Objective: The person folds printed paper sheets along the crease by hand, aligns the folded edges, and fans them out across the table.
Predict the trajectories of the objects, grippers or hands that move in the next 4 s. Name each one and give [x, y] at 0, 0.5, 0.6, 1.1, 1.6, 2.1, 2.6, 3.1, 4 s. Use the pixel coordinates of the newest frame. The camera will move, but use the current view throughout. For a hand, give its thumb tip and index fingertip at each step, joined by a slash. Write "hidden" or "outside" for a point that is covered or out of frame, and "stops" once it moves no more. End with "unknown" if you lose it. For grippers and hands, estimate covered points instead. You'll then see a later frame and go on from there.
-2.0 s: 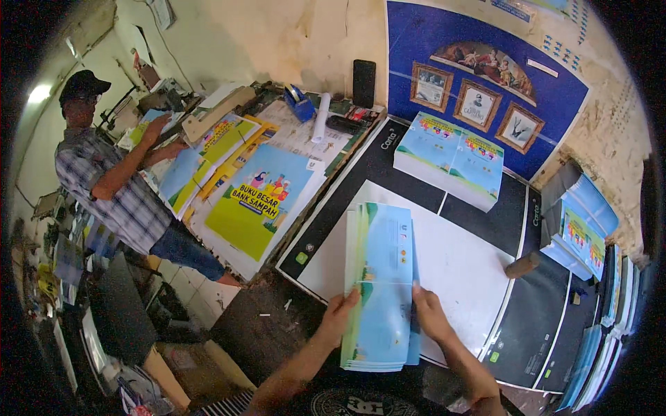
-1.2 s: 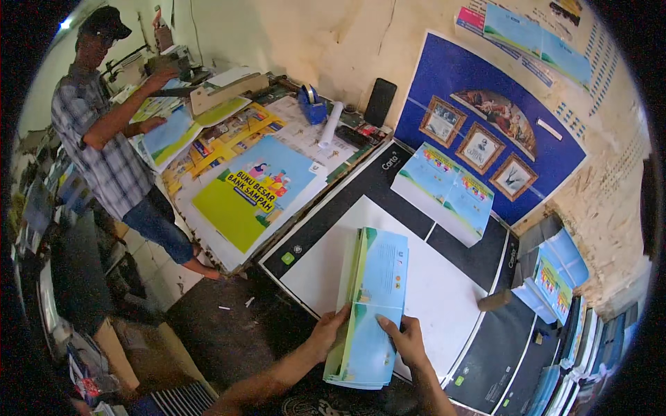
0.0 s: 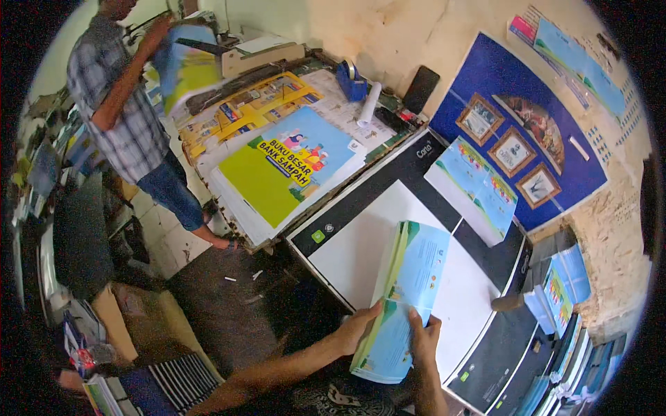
stack of folded light-blue printed sheets: [402, 302] [392, 296] [390, 296] [355, 278] [391, 294] [377, 284] [393, 295] [384, 288] [363, 285]
left hand: [379, 303]/[394, 313] [368, 292]/[384, 300] [364, 294]/[379, 302] [331, 276]/[339, 276] [361, 291]/[367, 290] [342, 283]/[350, 282] [364, 291]/[375, 292] [352, 285]/[361, 285] [329, 284]/[337, 286]
right hand: [413, 310]/[413, 311] [400, 304]/[398, 299] [399, 304]/[396, 301] [417, 307]/[442, 283] [409, 301]/[402, 299] [420, 303]/[423, 287] [411, 306]/[407, 296] [411, 303]/[427, 280] [411, 306]/[421, 286]

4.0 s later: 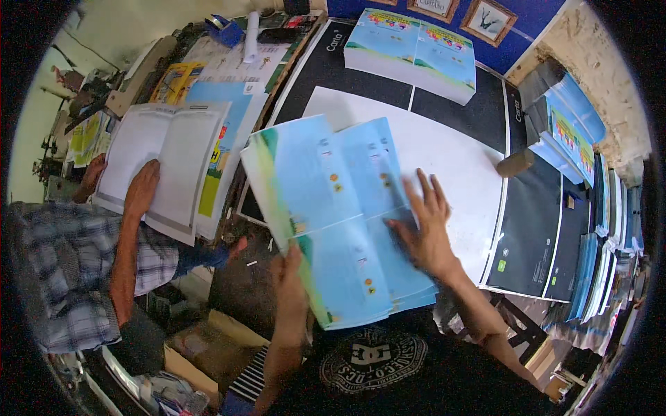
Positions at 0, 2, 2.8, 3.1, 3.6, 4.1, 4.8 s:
stack of folded light-blue printed sheets: [328, 224] [330, 226] [356, 220] [366, 218] [311, 226] [360, 215] [290, 231]
left hand: [291, 242]/[305, 238] [297, 234]/[304, 227] [329, 233]/[335, 227] [332, 224]/[346, 218] [281, 234]/[298, 223] [320, 221]/[340, 208] [253, 237]/[273, 228]
right hand: [397, 221]/[398, 193] [400, 226]/[405, 197] [389, 222]/[393, 191] [378, 231]/[380, 208] [395, 221]/[410, 187] [385, 219]/[381, 221] [396, 218]/[399, 203]

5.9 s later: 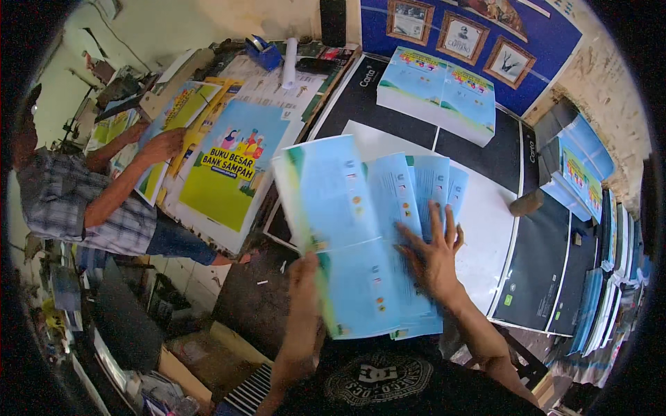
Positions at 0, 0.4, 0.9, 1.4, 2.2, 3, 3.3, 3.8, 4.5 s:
stack of folded light-blue printed sheets: [343, 243] [388, 240] [331, 248] [399, 242] [393, 247] [343, 252] [389, 242] [328, 249] [386, 234]
left hand: [309, 251]/[321, 251] [355, 240]/[375, 237] [306, 254]/[320, 251] [359, 246]/[377, 241] [355, 247]/[371, 248] [308, 254]/[324, 245] [356, 240]/[376, 239] [308, 255]/[317, 239] [348, 236]/[363, 232]
right hand: [411, 247]/[420, 214] [404, 251]/[408, 239] [411, 250]/[419, 221] [409, 250]/[410, 241] [411, 247]/[413, 232] [412, 247]/[419, 217] [412, 248]/[415, 242] [412, 250]/[425, 214] [400, 198]/[417, 184]

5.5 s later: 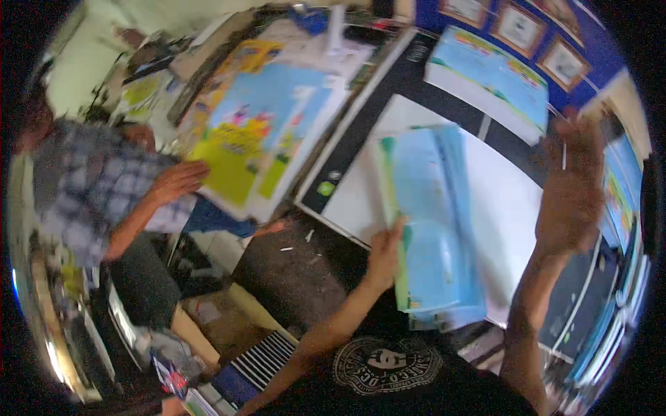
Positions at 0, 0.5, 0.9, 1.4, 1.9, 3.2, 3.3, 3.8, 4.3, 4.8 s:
stack of folded light-blue printed sheets: [433, 227] [411, 216] [392, 215] [379, 211] [389, 221] [379, 206] [381, 204] [409, 222] [427, 220] [418, 228]
left hand: [392, 228]/[396, 230] [368, 215]/[374, 211] [353, 223]/[354, 221] [348, 219]/[349, 218] [352, 218]/[353, 218] [356, 217]/[358, 216] [356, 217]/[359, 216] [381, 225]/[384, 219] [377, 221]/[396, 215] [383, 234]/[407, 221]
right hand: [593, 199]/[575, 134] [559, 300]/[570, 310] [505, 305]/[515, 307] [508, 299]/[521, 298] [505, 305]/[520, 301] [500, 310]/[521, 298] [501, 311]/[522, 298] [507, 303]/[531, 285] [489, 258]/[504, 207] [430, 238]/[440, 235]

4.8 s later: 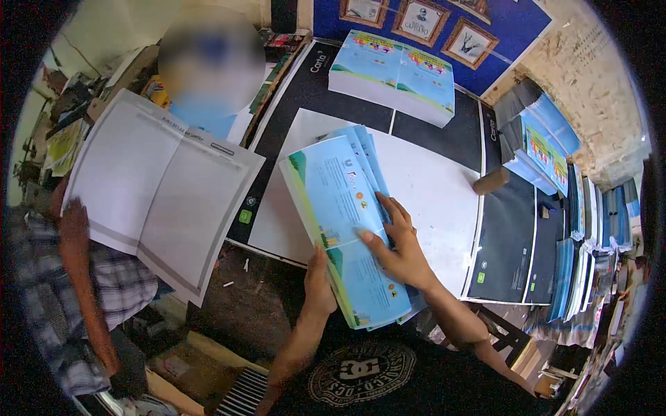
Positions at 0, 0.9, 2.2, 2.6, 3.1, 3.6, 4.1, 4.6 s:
stack of folded light-blue printed sheets: [349, 234] [349, 242] [357, 229] [367, 221] [360, 231] [356, 234] stops
left hand: [316, 248]/[337, 230] [299, 252]/[313, 239] [336, 242]/[335, 236] [332, 232]/[344, 233] [326, 238]/[342, 232] [318, 242]/[341, 232] [325, 238]/[348, 231] [320, 238]/[343, 237]
right hand: [362, 241]/[372, 235] [380, 240]/[374, 237] [503, 189]/[535, 146] [478, 182]/[499, 141] [429, 193]/[443, 143] [376, 237]/[387, 218] [380, 228]/[384, 234] [375, 238]/[382, 214]

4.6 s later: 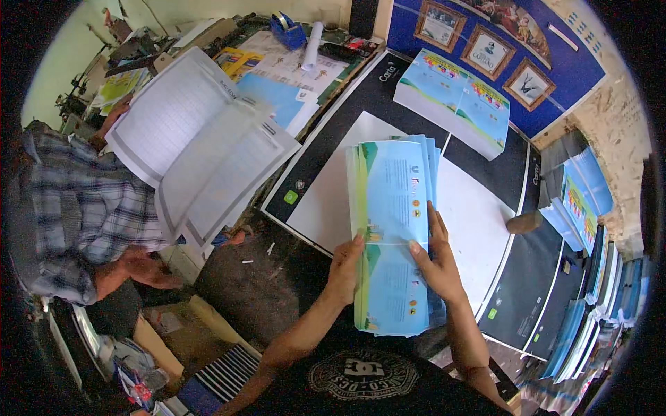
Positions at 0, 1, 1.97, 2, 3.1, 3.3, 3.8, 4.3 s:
stack of folded light-blue printed sheets: [394, 240] [386, 240] [371, 233] [363, 231] [405, 233] [402, 229] [358, 226] [407, 228]
left hand: [357, 232]/[378, 237] [354, 236]/[372, 239] [321, 226]/[333, 223] [309, 224]/[321, 220] [383, 223]/[406, 234] [379, 226]/[399, 235] [317, 230]/[340, 231] [386, 227]/[408, 236]
right hand: [408, 243]/[418, 225] [429, 230]/[427, 205] [409, 238]/[411, 228] [410, 238]/[412, 226] [425, 231]/[430, 205] stops

